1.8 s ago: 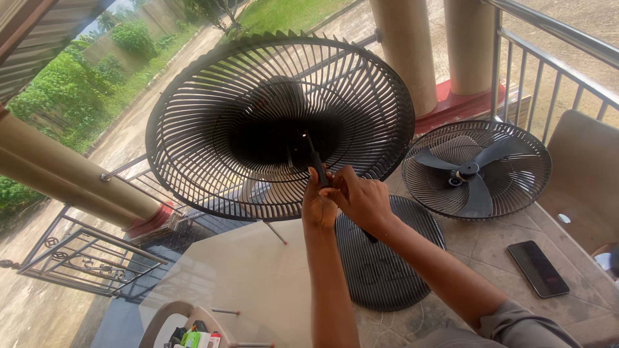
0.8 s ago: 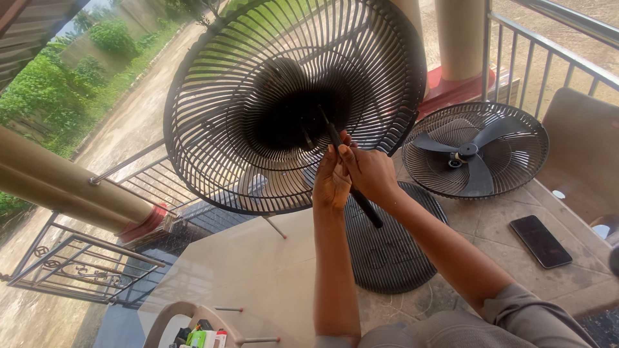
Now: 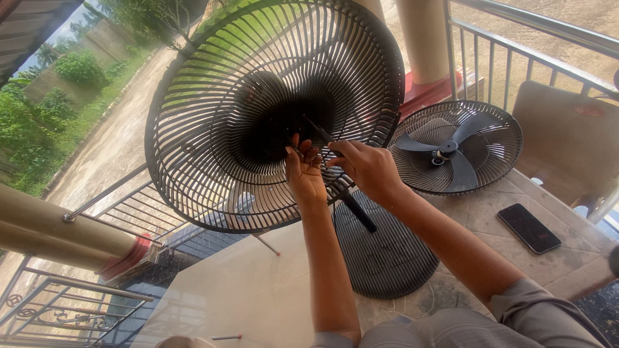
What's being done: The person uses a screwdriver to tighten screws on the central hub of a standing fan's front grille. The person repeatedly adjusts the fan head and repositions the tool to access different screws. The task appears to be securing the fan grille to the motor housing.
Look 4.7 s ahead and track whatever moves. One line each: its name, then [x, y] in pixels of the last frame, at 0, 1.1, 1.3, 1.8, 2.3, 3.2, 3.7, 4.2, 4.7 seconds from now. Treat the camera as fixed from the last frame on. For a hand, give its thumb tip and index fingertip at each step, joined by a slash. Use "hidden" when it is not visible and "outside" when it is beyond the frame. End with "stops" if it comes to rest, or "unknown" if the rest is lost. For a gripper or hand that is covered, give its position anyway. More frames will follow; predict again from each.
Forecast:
left hand: [290, 151]/[296, 138] [305, 150]/[302, 138] [299, 151]/[301, 142] [293, 148]/[297, 139] [294, 152]/[301, 146] [301, 149]/[305, 146] stops
right hand: [331, 164]/[336, 146] [335, 174]/[325, 149] [333, 172]/[324, 154] [324, 178]/[319, 154] [331, 171]/[334, 144] [335, 165]/[335, 134] [328, 151]/[333, 139] [332, 146]/[345, 139] [337, 134]/[327, 150]

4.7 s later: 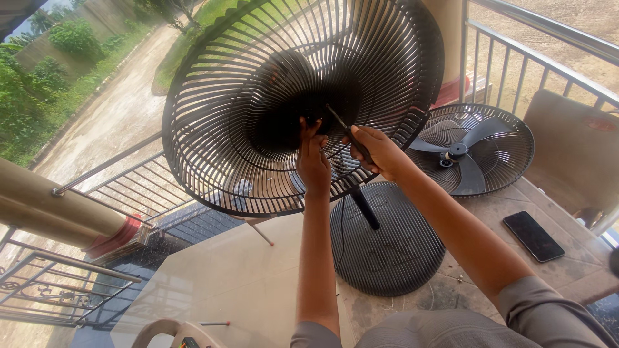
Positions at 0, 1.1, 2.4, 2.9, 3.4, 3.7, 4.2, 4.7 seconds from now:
black-handled screwdriver: [352, 138] [340, 123] [343, 129] [340, 131] [339, 125] [347, 136] [345, 130] [349, 131]
left hand: [321, 138]/[323, 138] [317, 145]/[322, 139] [295, 166]/[293, 156] [315, 145]/[306, 134] [318, 142]/[319, 135] [315, 143]/[318, 140] stops
right hand: [356, 128]/[345, 143] [342, 136]/[354, 136] [345, 133]/[350, 130] [345, 142]/[348, 130] [346, 144]/[350, 131] [351, 128]/[340, 131] [340, 137]/[350, 123] [349, 122]/[344, 129]

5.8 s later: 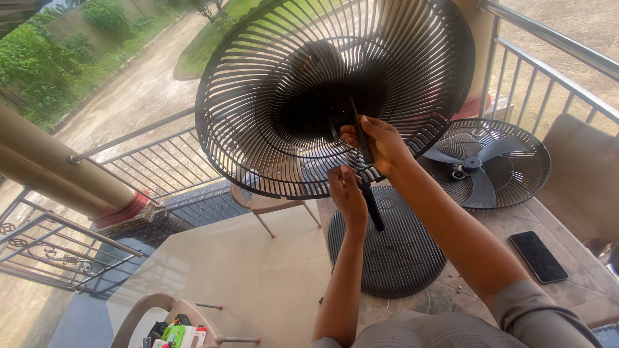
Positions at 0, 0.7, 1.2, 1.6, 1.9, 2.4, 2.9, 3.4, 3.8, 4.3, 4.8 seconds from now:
black-handled screwdriver: [361, 135] [364, 128] [363, 127] [363, 122] [358, 121] [357, 126] [355, 131] [370, 128] [361, 136] [360, 117] [362, 115]
left hand: [346, 165]/[349, 165] [367, 148]/[379, 155] [353, 147]/[367, 149] [316, 124]/[333, 117] [327, 122]/[338, 115] [330, 124]/[342, 118] [333, 124]/[344, 118] [333, 124]/[342, 118] [331, 125]/[340, 117] [333, 115]/[337, 124] [336, 114]/[340, 124]
right hand: [365, 116]/[353, 117] [369, 133]/[374, 114] [379, 152]/[369, 131] [370, 147]/[374, 125] [369, 155]/[370, 124] [365, 155]/[370, 128] [351, 152]/[369, 160] [386, 132]/[375, 158] [375, 137]/[360, 154] [367, 144]/[371, 116] [366, 121]/[368, 117]

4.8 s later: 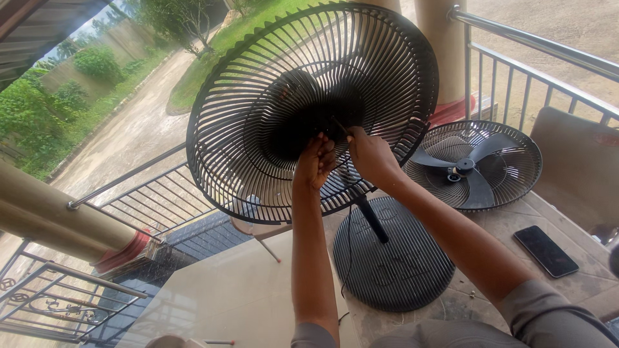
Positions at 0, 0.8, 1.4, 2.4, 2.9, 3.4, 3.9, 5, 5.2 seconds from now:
left hand: [320, 133]/[326, 142] [317, 134]/[324, 139] [320, 135]/[326, 138] [309, 140]/[318, 145] [259, 41]/[243, 20] [250, 42]/[251, 38] [249, 37]/[252, 39] [276, 38]/[265, 41] [271, 37]/[268, 40]
right hand: [350, 137]/[351, 132] [356, 153]/[353, 131] [347, 135]/[352, 139] [345, 142]/[346, 142] [348, 145]/[350, 135] [344, 145]/[348, 137] [346, 144]/[350, 139] [345, 147]/[350, 144] [345, 140]/[346, 136]

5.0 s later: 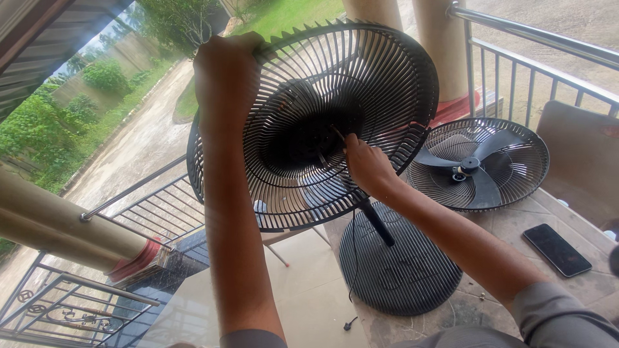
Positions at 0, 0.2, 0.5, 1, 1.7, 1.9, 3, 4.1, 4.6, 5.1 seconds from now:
black-handled screwdriver: [342, 137] [344, 139] [350, 144] [348, 156] [347, 136] [345, 136] [361, 157] [319, 147] [319, 141] [318, 136]
left hand: [272, 48]/[262, 51] [267, 47]/[264, 50] [266, 52]/[264, 56] [268, 54]/[245, 14] [339, 153]/[339, 147] [341, 143]/[341, 152] [331, 137]/[338, 155] [296, 115]/[272, 82] [242, 64]/[232, 27] [235, 55]/[246, 23]
right hand: [347, 152]/[352, 149] [346, 144]/[348, 141] [355, 138]/[346, 143] [352, 142]/[339, 149] [350, 144]/[356, 143] [350, 144]/[354, 144] [367, 144]/[350, 150] [328, 159]/[321, 140] [327, 155]/[321, 139] [326, 149]/[321, 135]

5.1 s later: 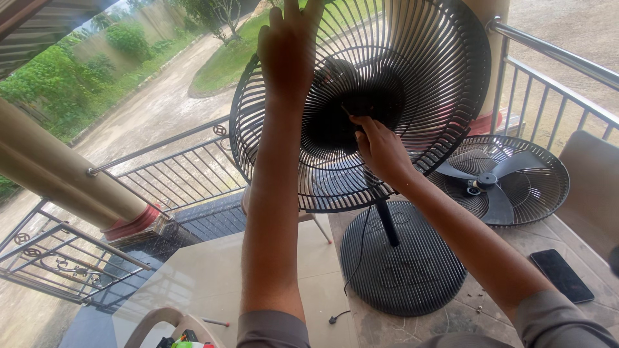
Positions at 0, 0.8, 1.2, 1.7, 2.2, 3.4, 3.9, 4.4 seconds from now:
black-handled screwdriver: [352, 118] [353, 116] [363, 125] [444, 248] [481, 278] [452, 268] [425, 274] [438, 250]
small metal screw: hidden hidden hidden hidden [458, 274] hidden [412, 282] [381, 263]
left hand: [290, 18]/outside [300, 15]/outside [304, 14]/[314, 9] [372, 156]/[361, 132] [339, 296]/[330, 282] [367, 308]/[360, 298] [420, 282]/[415, 276] [383, 268]/[380, 265]
right hand: [358, 132]/[354, 117] [356, 130]/[354, 115] [370, 121]/[354, 112] [441, 245]/[433, 239] [467, 278]/[475, 279] [438, 267]/[437, 267] [420, 275]/[420, 283] [425, 247]/[423, 246]

